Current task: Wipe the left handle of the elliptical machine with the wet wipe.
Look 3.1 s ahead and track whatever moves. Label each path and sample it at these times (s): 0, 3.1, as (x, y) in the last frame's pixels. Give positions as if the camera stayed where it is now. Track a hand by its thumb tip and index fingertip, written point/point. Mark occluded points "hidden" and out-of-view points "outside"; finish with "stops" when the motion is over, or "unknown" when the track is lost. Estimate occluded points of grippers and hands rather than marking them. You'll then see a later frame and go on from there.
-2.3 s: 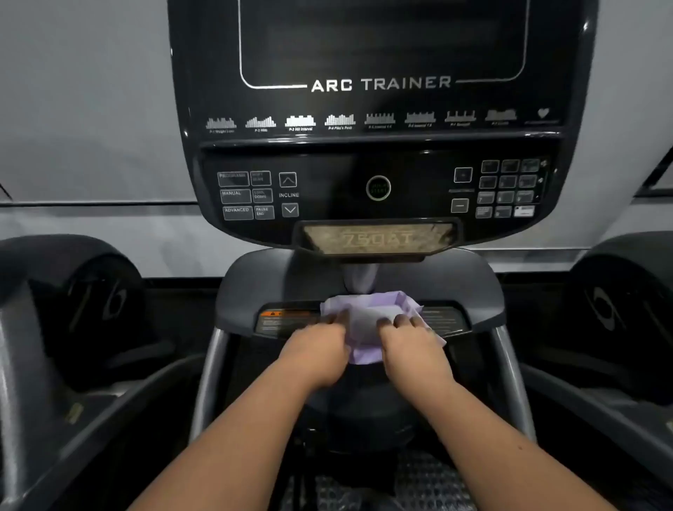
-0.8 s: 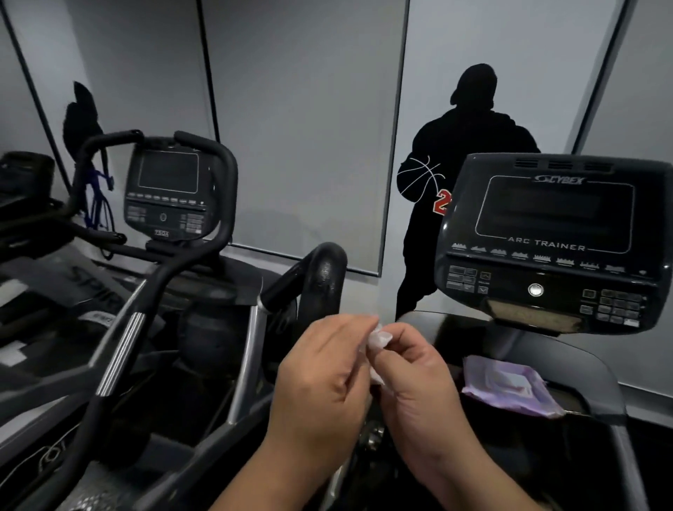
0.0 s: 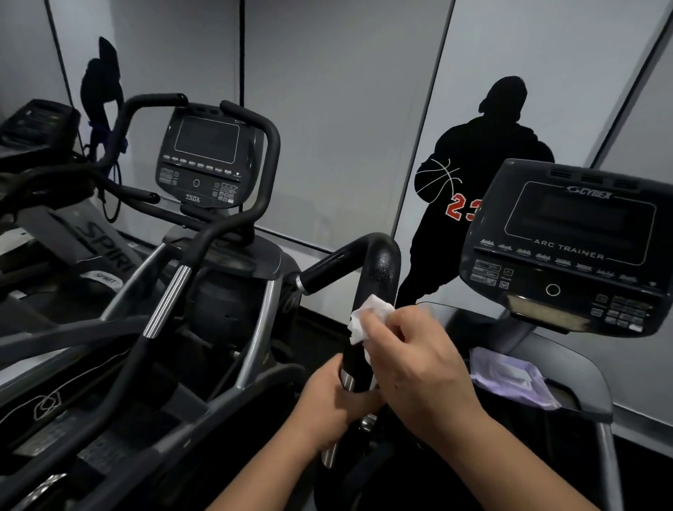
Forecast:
white wet wipe: (368, 316) (348, 309)
right hand: (376, 340)/(369, 312) (370, 321)/(364, 327)

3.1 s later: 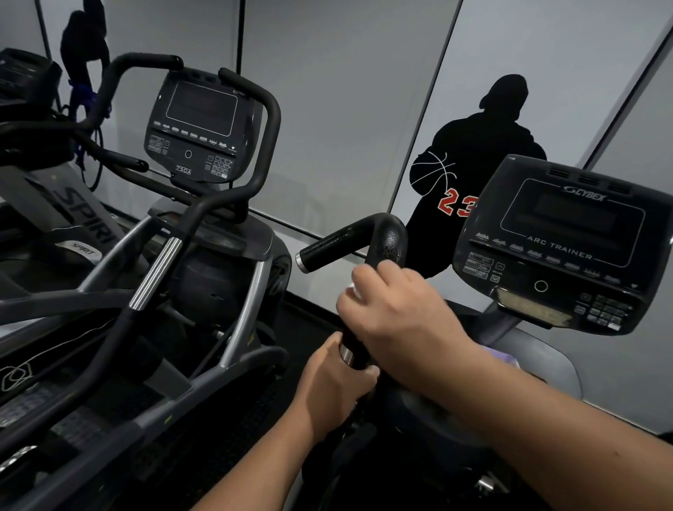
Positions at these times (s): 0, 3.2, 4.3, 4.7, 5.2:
white wet wipe: (352, 288) (363, 259) (384, 251) (379, 327) (390, 286)
left hand: (376, 370)/(369, 347) (373, 366)/(364, 357) (376, 367)/(359, 361) (379, 362)/(372, 355) (377, 368)/(366, 359)
right hand: (375, 301)/(368, 306) (380, 269)/(371, 274) (407, 237)/(397, 233) (372, 367)/(369, 345) (395, 296)/(388, 283)

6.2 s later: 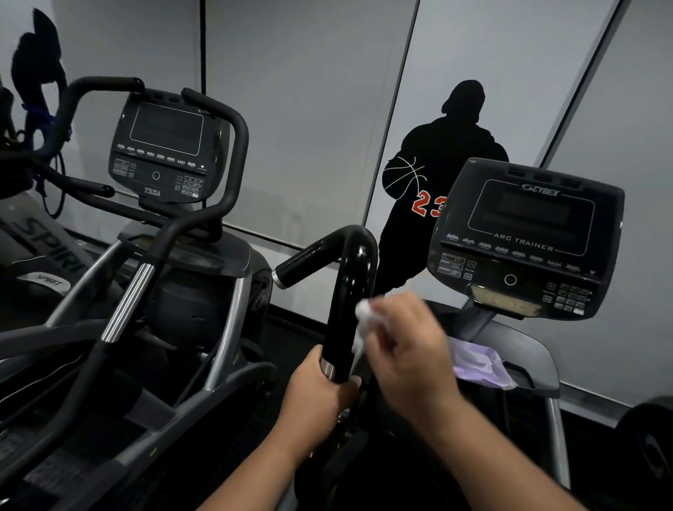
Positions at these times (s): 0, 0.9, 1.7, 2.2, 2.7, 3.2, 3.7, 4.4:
white wet wipe: (366, 320) (327, 305) hidden hidden hidden hidden (338, 237) hidden
left hand: (362, 376)/(350, 365) (358, 378)/(350, 364) (358, 375)/(355, 363) (365, 373)/(358, 355) (363, 387)/(352, 360) (361, 392)/(353, 356) (357, 375)/(344, 367) (323, 335)/(331, 329)
right hand: (371, 320)/(367, 309) (346, 329)/(340, 327) (338, 329)/(336, 337) (332, 336)/(334, 345) (331, 329)/(335, 340) (336, 347)/(337, 358) (358, 236)/(357, 237) (310, 364)/(320, 364)

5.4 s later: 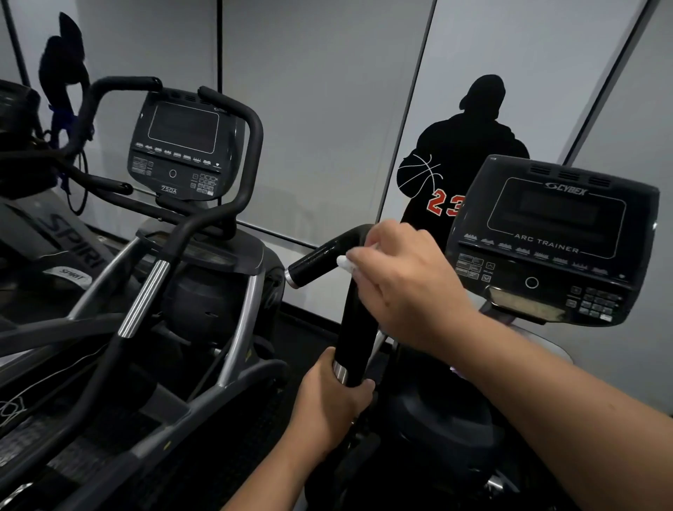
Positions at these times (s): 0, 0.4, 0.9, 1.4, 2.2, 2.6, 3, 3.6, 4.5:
white wet wipe: (346, 263) (360, 223) (364, 221) (373, 222) (388, 233) (388, 232) (387, 228) (354, 229) (352, 234)
left hand: (371, 379)/(358, 370) (375, 384)/(360, 371) (372, 385)/(359, 373) (321, 355)/(324, 330) (306, 294)/(301, 276) (299, 292)/(300, 279) stops
right hand: (367, 264)/(367, 263) (379, 208)/(362, 216) (388, 214)/(370, 218) (391, 226)/(376, 223) (390, 237)/(386, 235) (391, 234)/(388, 231) (390, 232)/(389, 227) (370, 227)/(355, 227) (358, 226)/(348, 224)

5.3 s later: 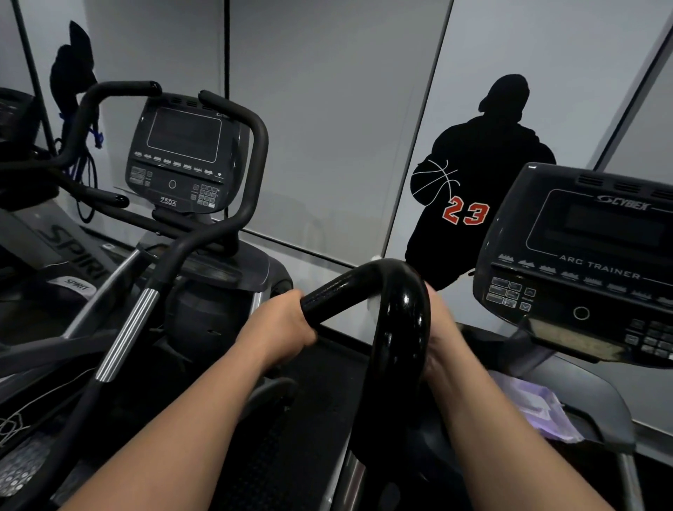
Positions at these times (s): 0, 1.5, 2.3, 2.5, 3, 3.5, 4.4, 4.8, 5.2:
white wet wipe: (374, 303) (355, 288) (369, 279) (374, 279) (387, 248) (366, 263) (347, 286) (356, 275) (345, 284)
left hand: (304, 330)/(308, 316) (349, 304)/(345, 296) (362, 267)/(365, 274) (366, 267)/(373, 270) (379, 246)/(384, 251) (358, 263)/(371, 266) (335, 277)/(334, 281) (339, 272)/(351, 271) (342, 258)/(351, 263)
right hand: (377, 281)/(374, 281) (363, 297)/(361, 311) (366, 483)/(379, 417) (342, 497)/(357, 443) (333, 472)/(354, 446) (332, 471)/(352, 446) (332, 468)/(357, 455) stops

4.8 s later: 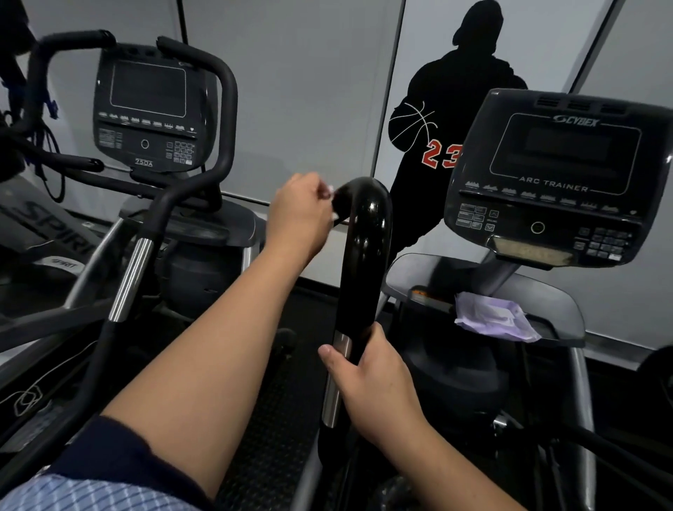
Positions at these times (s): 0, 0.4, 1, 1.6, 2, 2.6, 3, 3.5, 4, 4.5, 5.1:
white wet wipe: (331, 200) (322, 209) (309, 222) (320, 219) (327, 217) (301, 239) (281, 241) (279, 245) (277, 255) (284, 257) (321, 234)
left hand: (315, 198)/(326, 197) (317, 186)/(326, 190) (292, 203)/(298, 207) (324, 213)/(330, 211) (314, 231)/(321, 224) (294, 243)/(295, 243) (271, 239)/(276, 239) (270, 246)/(275, 237) (290, 270)/(288, 246) (306, 259)/(306, 248) (342, 239)/(343, 229)
right hand: (322, 345)/(342, 337) (322, 344)/(343, 337) (323, 341)/(343, 337) (321, 341)/(343, 339) (321, 343)/(341, 331) (319, 341)/(341, 322) (320, 338)/(343, 316) (320, 334)/(347, 323) (318, 333)/(345, 316) (315, 334)/(346, 315) (315, 340)/(350, 307)

